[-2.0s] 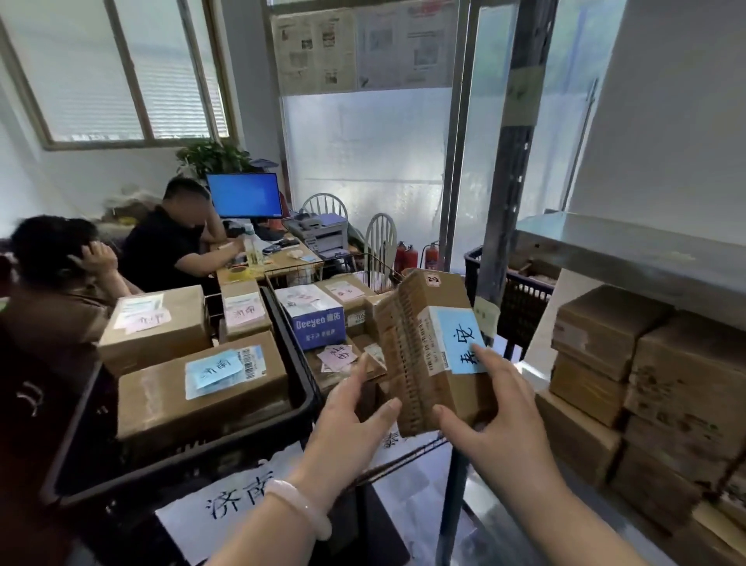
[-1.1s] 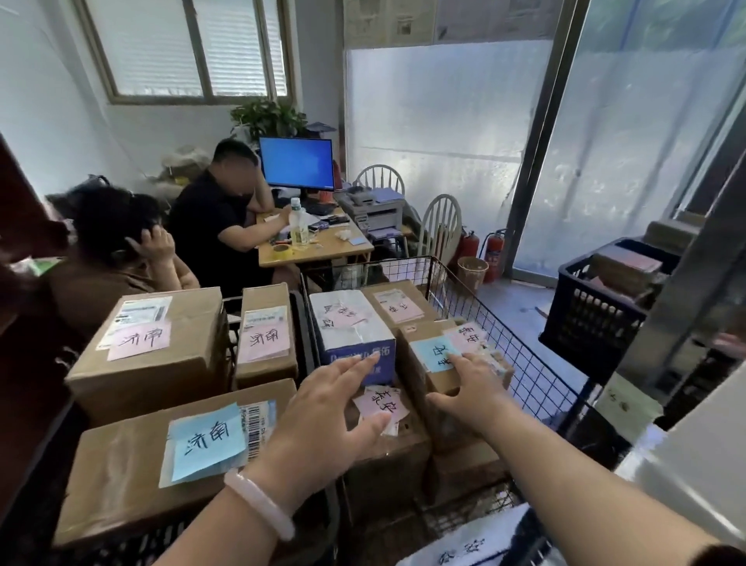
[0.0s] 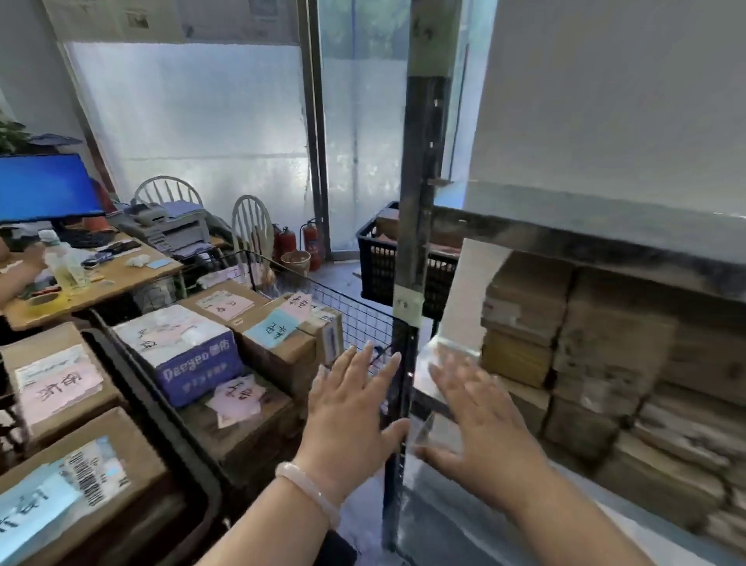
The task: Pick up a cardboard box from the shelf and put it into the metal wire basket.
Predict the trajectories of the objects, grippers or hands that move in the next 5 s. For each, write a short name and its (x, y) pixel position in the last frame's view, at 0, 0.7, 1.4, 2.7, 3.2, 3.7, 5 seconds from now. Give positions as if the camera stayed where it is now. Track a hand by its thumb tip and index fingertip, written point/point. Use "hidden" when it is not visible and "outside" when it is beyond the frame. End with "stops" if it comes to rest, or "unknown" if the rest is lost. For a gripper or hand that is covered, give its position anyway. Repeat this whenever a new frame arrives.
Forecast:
small cardboard box with pink note and orange-striped tape: hidden outside outside outside (633, 469) (409, 407) (226, 287)
left hand: (411, 411)/(394, 341) outside outside (668, 494)/(665, 465) (645, 517)/(532, 475) (405, 443)/(348, 419) (223, 282)/(209, 289)
right hand: (412, 435)/(436, 351) outside outside outside outside/(680, 442) (457, 503)/(451, 389) (304, 274)/(295, 261)

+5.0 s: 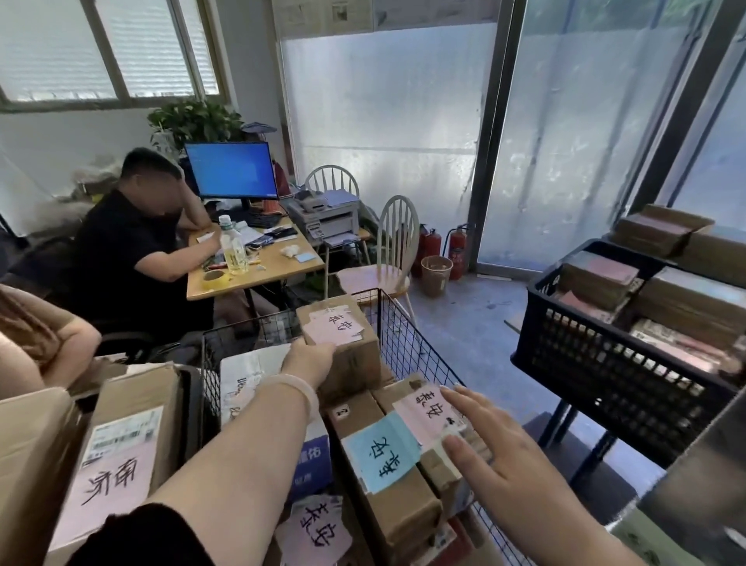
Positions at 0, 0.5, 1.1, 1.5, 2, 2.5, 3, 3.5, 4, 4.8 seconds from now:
left hand: (333, 345)/(319, 343) (410, 422)/(385, 352) unknown
right hand: (445, 439)/(433, 386) (459, 523)/(486, 418) unknown

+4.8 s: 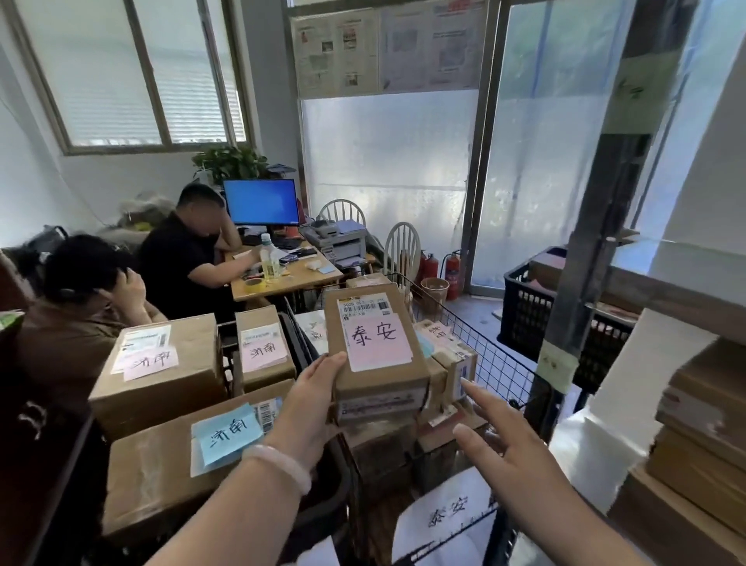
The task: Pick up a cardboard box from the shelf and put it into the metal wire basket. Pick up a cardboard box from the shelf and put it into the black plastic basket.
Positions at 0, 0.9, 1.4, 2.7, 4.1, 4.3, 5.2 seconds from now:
cardboard box with pink note and red-printed white tape: (375, 350) (336, 314) (341, 310) stops
cardboard box with pink note and black lettering: outside outside outside outside outside outside (586, 503)
left hand: (343, 355)/(349, 356) (341, 300)/(315, 286) (370, 311)/(354, 283) outside outside outside outside/(494, 463)
right hand: (461, 427)/(460, 372) (423, 325)/(420, 300) (437, 360)/(441, 322) outside unknown

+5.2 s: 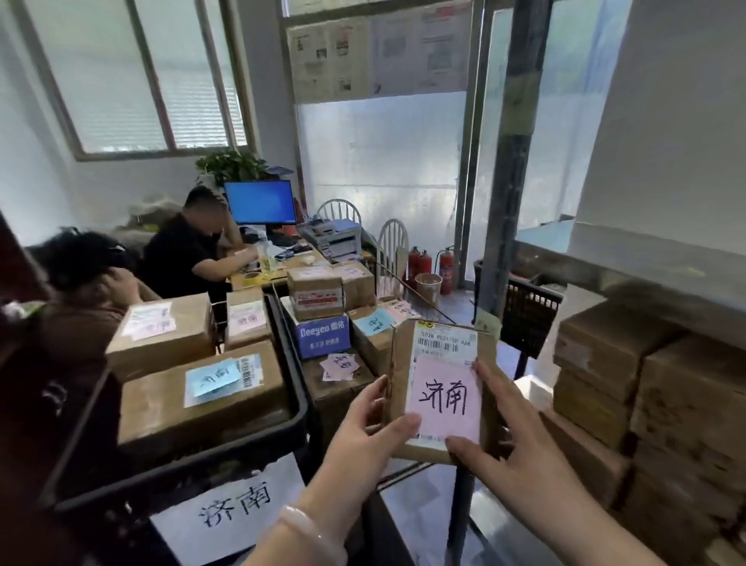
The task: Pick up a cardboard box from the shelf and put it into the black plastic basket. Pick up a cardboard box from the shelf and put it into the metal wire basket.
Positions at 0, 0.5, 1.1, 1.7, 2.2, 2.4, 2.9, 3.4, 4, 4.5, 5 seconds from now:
cardboard box with pink note and black lettering: (441, 391) (213, 344) (219, 325) (241, 322) (235, 322) stops
cardboard box with pink note and black-printed white tape: outside outside outside outside outside outside outside outside outside outside (579, 460)
left hand: (424, 418)/(391, 375) (179, 355)/(182, 354) (189, 318)/(192, 330) (217, 314)/(210, 302) (273, 338)/(256, 293) (348, 364)/(339, 311) (625, 475)/(625, 402) outside outside outside (579, 497)/(524, 449)
right hand: (446, 442)/(478, 355) (271, 388)/(285, 334) (264, 375)/(271, 336) (283, 370)/(293, 335) (301, 379)/(315, 335) (353, 389)/(381, 332) (626, 503)/(678, 431) outside outside outside (608, 527)/(638, 442)

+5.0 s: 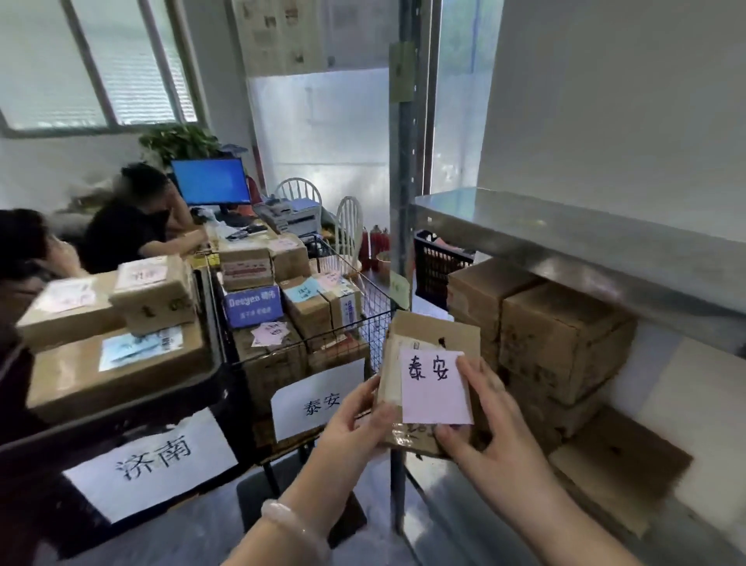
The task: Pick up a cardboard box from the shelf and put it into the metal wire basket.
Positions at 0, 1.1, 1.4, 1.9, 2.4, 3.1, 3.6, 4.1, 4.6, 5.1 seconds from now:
cardboard box with pink note and black-printed white tape: (429, 383) (255, 302) (250, 322) stops
cardboard box with green note: (618, 467) (618, 467) (618, 467) (618, 467) (618, 467) (618, 467) (625, 478) (652, 517) (536, 466) (338, 416)
left hand: (402, 403)/(387, 378) (184, 296)/(172, 272) (192, 299)/(182, 277) (218, 313)/(210, 280) (337, 337)/(338, 295) (589, 492)/(590, 426) (652, 549)/(636, 491) (668, 559)/(642, 486) (483, 470)/(501, 479) (272, 448)/(283, 407)
right hand: (433, 428)/(457, 358) (258, 290)/(275, 278) (255, 310)/(276, 303) (251, 307)/(268, 287) (334, 355)/(355, 304) (625, 500)/(667, 449) outside/(738, 513) outside (631, 541)/(655, 512) (310, 474)/(355, 399)

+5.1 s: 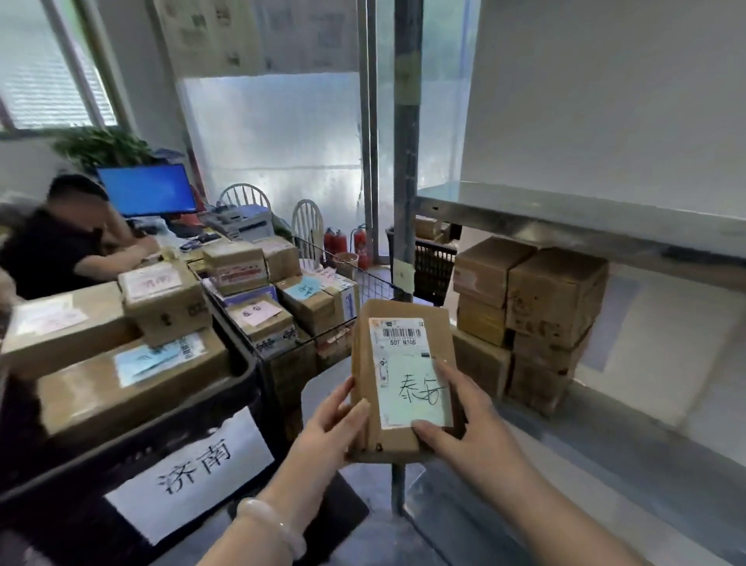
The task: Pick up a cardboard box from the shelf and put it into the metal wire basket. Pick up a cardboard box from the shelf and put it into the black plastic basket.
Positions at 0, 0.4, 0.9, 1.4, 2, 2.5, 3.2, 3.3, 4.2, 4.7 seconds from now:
cardboard box with green note: (406, 379) (312, 354) (330, 269) (309, 272) stops
cartoon-printed cardboard box with blue note: (556, 294) (556, 294) (556, 294) (556, 294) (556, 294) (556, 294) (556, 294) (569, 302) (541, 326) (452, 325)
left hand: (378, 405)/(357, 378) (277, 376)/(262, 356) (269, 288)/(258, 279) (287, 273)/(278, 264) (351, 277)/(340, 240) (484, 318)/(484, 275) (592, 301)/(562, 269) (601, 309)/(574, 277) (545, 343)/(533, 299) (420, 337)/(428, 335)
right hand: (413, 422)/(435, 355) (326, 380)/(337, 327) (340, 267)/(344, 245) (324, 254)/(321, 251) (356, 298)/(369, 251) (480, 338)/(513, 289) (599, 336)/(624, 294) (613, 336)/(636, 295) (604, 337)/(609, 301) (507, 336)/(510, 294)

